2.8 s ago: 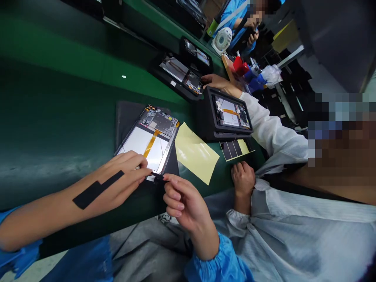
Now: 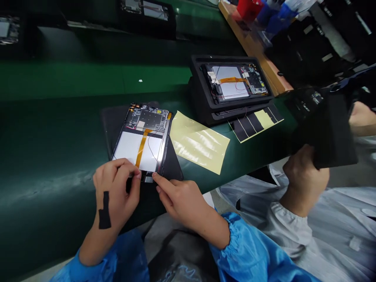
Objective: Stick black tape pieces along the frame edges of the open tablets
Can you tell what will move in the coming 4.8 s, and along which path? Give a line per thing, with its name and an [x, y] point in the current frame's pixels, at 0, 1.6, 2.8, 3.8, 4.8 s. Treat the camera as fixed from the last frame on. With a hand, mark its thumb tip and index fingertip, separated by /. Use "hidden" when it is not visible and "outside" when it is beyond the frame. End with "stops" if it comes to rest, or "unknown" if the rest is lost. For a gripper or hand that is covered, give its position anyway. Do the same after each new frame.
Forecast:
black tape strip: [106, 201] [116, 265] [163, 149] [162, 156] [155, 150]
right hand: [158, 191]/[151, 176] [148, 235]/[151, 249] [157, 201]/[153, 174] [162, 174]/[163, 170] [164, 149]/[164, 151]

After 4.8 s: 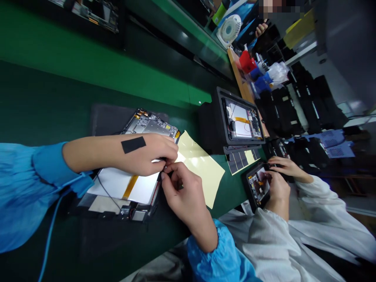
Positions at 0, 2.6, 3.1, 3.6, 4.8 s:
open tablet on black foam pad: [133, 167] hidden hidden [162, 4] [162, 4]
open tablet in black foam tray: [79, 8] [79, 8] [79, 8] [138, 33] [125, 187]
right hand: [165, 175]/[164, 178] [311, 191]/[316, 174] unknown

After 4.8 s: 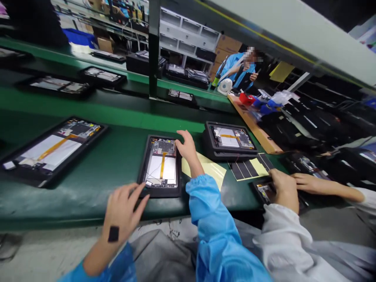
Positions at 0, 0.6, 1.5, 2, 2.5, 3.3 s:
left hand: [146, 195]/[147, 187] [161, 190]/[157, 184] [159, 186]/[166, 184] [159, 186]/[166, 185] [157, 186]/[166, 184] [165, 180]/[166, 184]
right hand: [175, 140]/[172, 133] [165, 189]/[161, 188] [176, 180]/[171, 177] [169, 182]/[168, 184] [168, 182]/[167, 183] [178, 180]/[170, 175]

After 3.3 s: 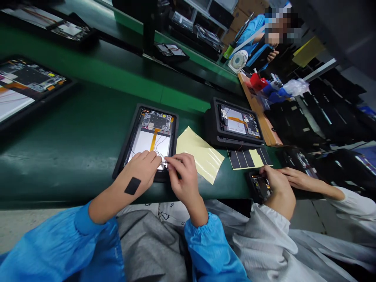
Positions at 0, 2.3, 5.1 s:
black tape strip: [135, 187] [168, 180] hidden
right hand: [172, 164]/[162, 158] [172, 179]/[171, 184] [158, 179]/[164, 167]

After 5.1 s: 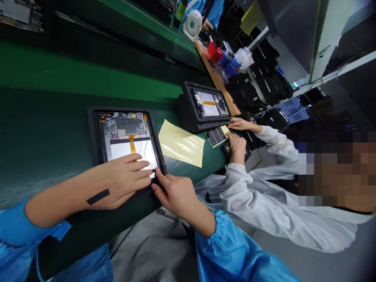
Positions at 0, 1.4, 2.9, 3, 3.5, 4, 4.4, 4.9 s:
open tablet in black foam tray: [128, 146] [128, 153] stops
left hand: [138, 186]/[144, 188] [161, 158]/[156, 163] [161, 152]/[155, 156] [160, 153]/[155, 157] [160, 153]/[155, 156] [161, 153]/[155, 156] [158, 147]/[154, 151] [149, 168]/[157, 172]
right hand: [154, 186]/[154, 171] [149, 188]/[147, 175] [156, 179]/[156, 168] [157, 177]/[157, 168] [151, 184]/[155, 170] [164, 174]/[158, 165] [154, 184]/[155, 169] [155, 184]/[155, 170]

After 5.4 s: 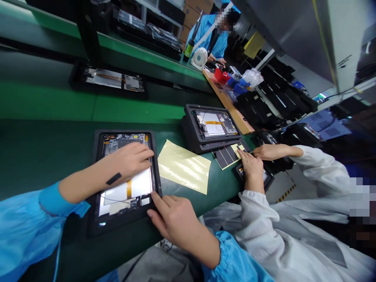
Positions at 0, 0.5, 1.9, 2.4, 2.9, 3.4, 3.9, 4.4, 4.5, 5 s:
black tape strip: [113, 179] [113, 179] [113, 181] [105, 190] [109, 192] [123, 208] [144, 171] [144, 165] [144, 165] [141, 168]
left hand: [144, 164]/[149, 170] [146, 185]/[152, 195] unknown
right hand: [147, 212]/[150, 194] [146, 215]/[149, 195] [133, 174]/[128, 171] [133, 182]/[125, 183] [136, 183]/[131, 187] [156, 191]/[153, 200] [155, 172]/[153, 176] [152, 166]/[151, 168] [152, 166]/[150, 169] [153, 168]/[151, 171]

